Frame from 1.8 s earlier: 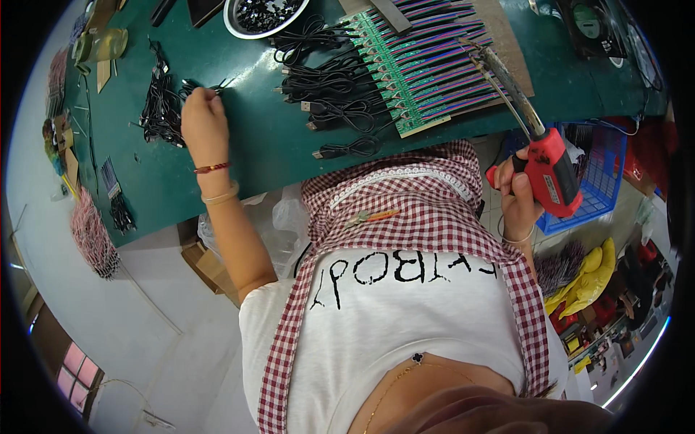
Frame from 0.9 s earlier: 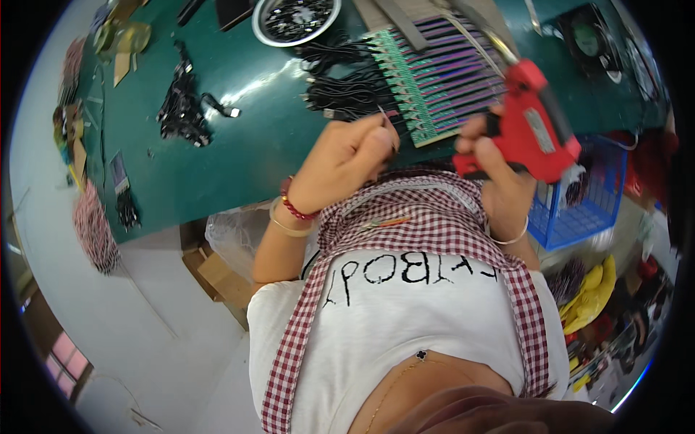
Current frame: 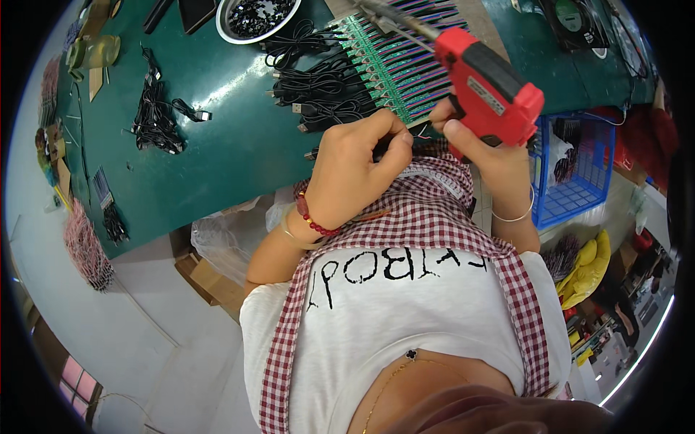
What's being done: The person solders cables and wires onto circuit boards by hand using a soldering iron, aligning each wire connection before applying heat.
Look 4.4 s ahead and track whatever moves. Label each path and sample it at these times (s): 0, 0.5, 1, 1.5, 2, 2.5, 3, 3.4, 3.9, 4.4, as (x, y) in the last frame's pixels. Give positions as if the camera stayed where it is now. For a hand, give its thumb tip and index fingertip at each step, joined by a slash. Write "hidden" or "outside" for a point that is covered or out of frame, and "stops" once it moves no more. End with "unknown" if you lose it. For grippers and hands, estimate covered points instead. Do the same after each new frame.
red soldering gun: (478, 81) (470, 86) (479, 98) (510, 121) (506, 190) (503, 194) (506, 193) (504, 195) (506, 198) (543, 149)
black USB cable: (416, 141) (411, 144) (396, 138) (369, 113) hidden hidden hidden (313, 148) (313, 151) (312, 142)
left hand: (402, 139)/(398, 141) (408, 143)/(407, 138) (399, 131)/(398, 127) (384, 124)/(384, 120) (385, 124)/(384, 118) (386, 121)/(385, 117) (386, 120)/(384, 115) (386, 122)/(383, 120) (384, 124)/(383, 122) (387, 122)/(383, 113)
right hand: (443, 128)/(447, 104) (425, 135)/(426, 113) (429, 128)/(430, 116) (473, 147)/(479, 121) (482, 205)/(486, 195) (478, 210)/(482, 199) (483, 208)/(485, 198) (479, 210)/(482, 202) (484, 215)/(481, 204) (528, 170)/(512, 139)

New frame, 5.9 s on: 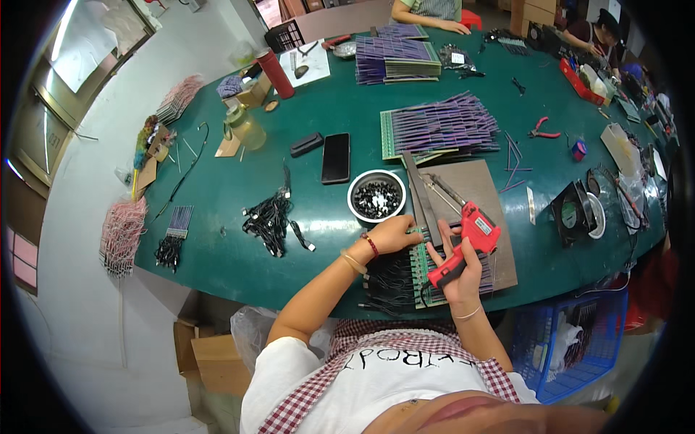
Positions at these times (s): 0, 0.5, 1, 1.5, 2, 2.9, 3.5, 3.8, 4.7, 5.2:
red soldering gun: (475, 229) (480, 222) (482, 227) (480, 225) (481, 226) (486, 221) (489, 225) (501, 215) stops
green circuit board with colored wires and black cables: (419, 269) (419, 263) (418, 268) (416, 269) (418, 271) (420, 263) (421, 262) (398, 259) (185, 235) (194, 238)
left hand: (422, 237)/(411, 231) (418, 238)/(410, 231) (419, 242)/(418, 241) (422, 239)/(414, 242) (424, 236)/(411, 239) (425, 229)/(423, 232) (425, 231)/(413, 227) (397, 220)/(387, 213) (217, 218)/(202, 217) (237, 220)/(225, 208)
right hand: (467, 239)/(459, 229) (473, 232)/(462, 224) (472, 237)/(463, 229) (471, 238)/(461, 228) (470, 237)/(462, 228) (478, 229)/(469, 223) (479, 230)/(473, 225) (493, 220)/(484, 214) (499, 228)/(487, 221) (499, 229)/(488, 221)

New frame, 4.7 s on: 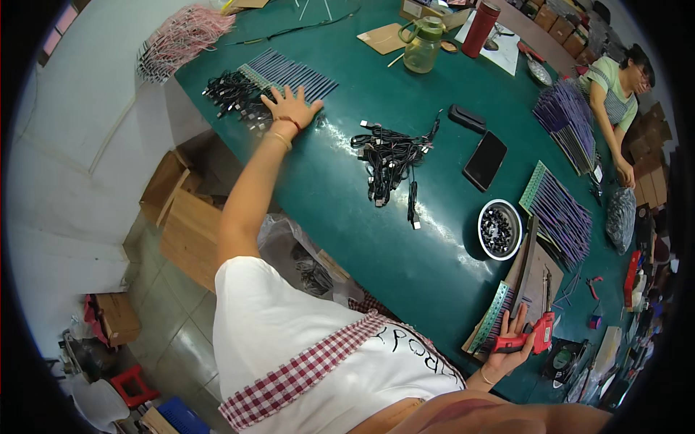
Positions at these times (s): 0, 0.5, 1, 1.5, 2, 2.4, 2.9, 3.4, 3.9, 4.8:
red soldering gun: (541, 331) (542, 333) (541, 327) (540, 329) (543, 348) (547, 351) (521, 338) (524, 345) (509, 352) (499, 354)
green circuit board with colored wires and black cables: (264, 89) (277, 102) stops
small black connector: hidden hidden hidden hidden hidden (499, 267) (489, 342) (483, 287) (488, 282) (489, 282)
left hand: (313, 99)/(295, 84) (351, 129)/(347, 106) (489, 299)/(481, 287) (488, 298)/(481, 293) (489, 231)/(488, 225) (497, 270)/(496, 267) (490, 340)/(495, 337) (482, 292)/(478, 296) (486, 280)/(481, 283) (487, 282)/(481, 284)
right hand: (535, 335)/(533, 322) (534, 336)/(534, 324) (531, 330)/(531, 318) (530, 331)/(529, 319) (531, 353)/(533, 339) (528, 357)/(530, 344) (491, 344)/(496, 339) (501, 347)/(507, 339) (490, 357)/(492, 352) (480, 360)/(482, 359)

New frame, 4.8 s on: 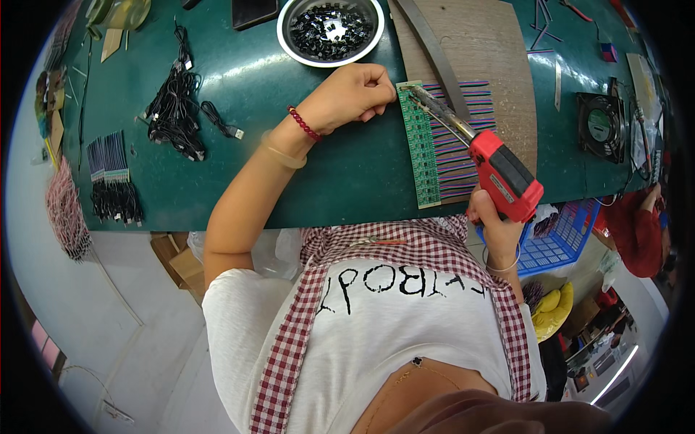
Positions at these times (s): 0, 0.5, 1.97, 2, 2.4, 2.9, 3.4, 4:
red soldering gun: (500, 168) (500, 169) (532, 175) (533, 175) (542, 174) (512, 165) (497, 165) (509, 179)
small black connector: hidden hidden hidden hidden (364, 38) (454, 189) (446, 188) (396, 96)
left hand: (393, 93)/(389, 102) (393, 94)/(388, 102) (342, 39)/(333, 35) (343, 39)/(333, 35) (359, 46)/(359, 39) (447, 193)/(461, 171) (437, 187)/(433, 182) (396, 98)/(385, 104)
right hand: (476, 192)/(480, 187) (476, 192)/(477, 180) (504, 195)/(503, 171) (506, 196)/(505, 171) (516, 192)/(511, 167) (456, 200)/(477, 161) (452, 191)/(457, 182) (480, 200)/(484, 179)

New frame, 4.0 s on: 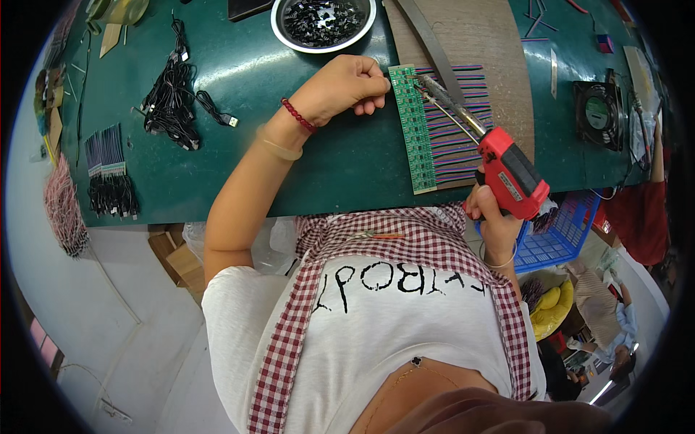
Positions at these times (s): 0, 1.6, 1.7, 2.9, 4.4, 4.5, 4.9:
right hand: (478, 187)/(482, 167) (470, 186)/(474, 172) (470, 186)/(474, 172) (468, 189)/(469, 189) (469, 189)/(473, 171) unknown

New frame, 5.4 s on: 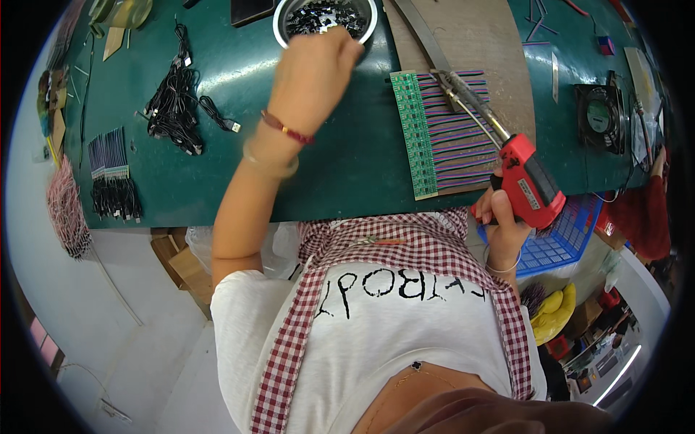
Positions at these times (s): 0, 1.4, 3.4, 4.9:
red soldering gun: (526, 175) (498, 156) (492, 179) (518, 179)
small black connector: hidden (452, 181) (392, 100) (392, 96)
left hand: (360, 56)/(348, 53) (437, 195)/(433, 188) (389, 99)/(385, 107) (383, 93)/(376, 103)
right hand: (492, 192)/(497, 170) (447, 194)/(464, 158) (471, 199)/(469, 207) (487, 197)/(492, 177)

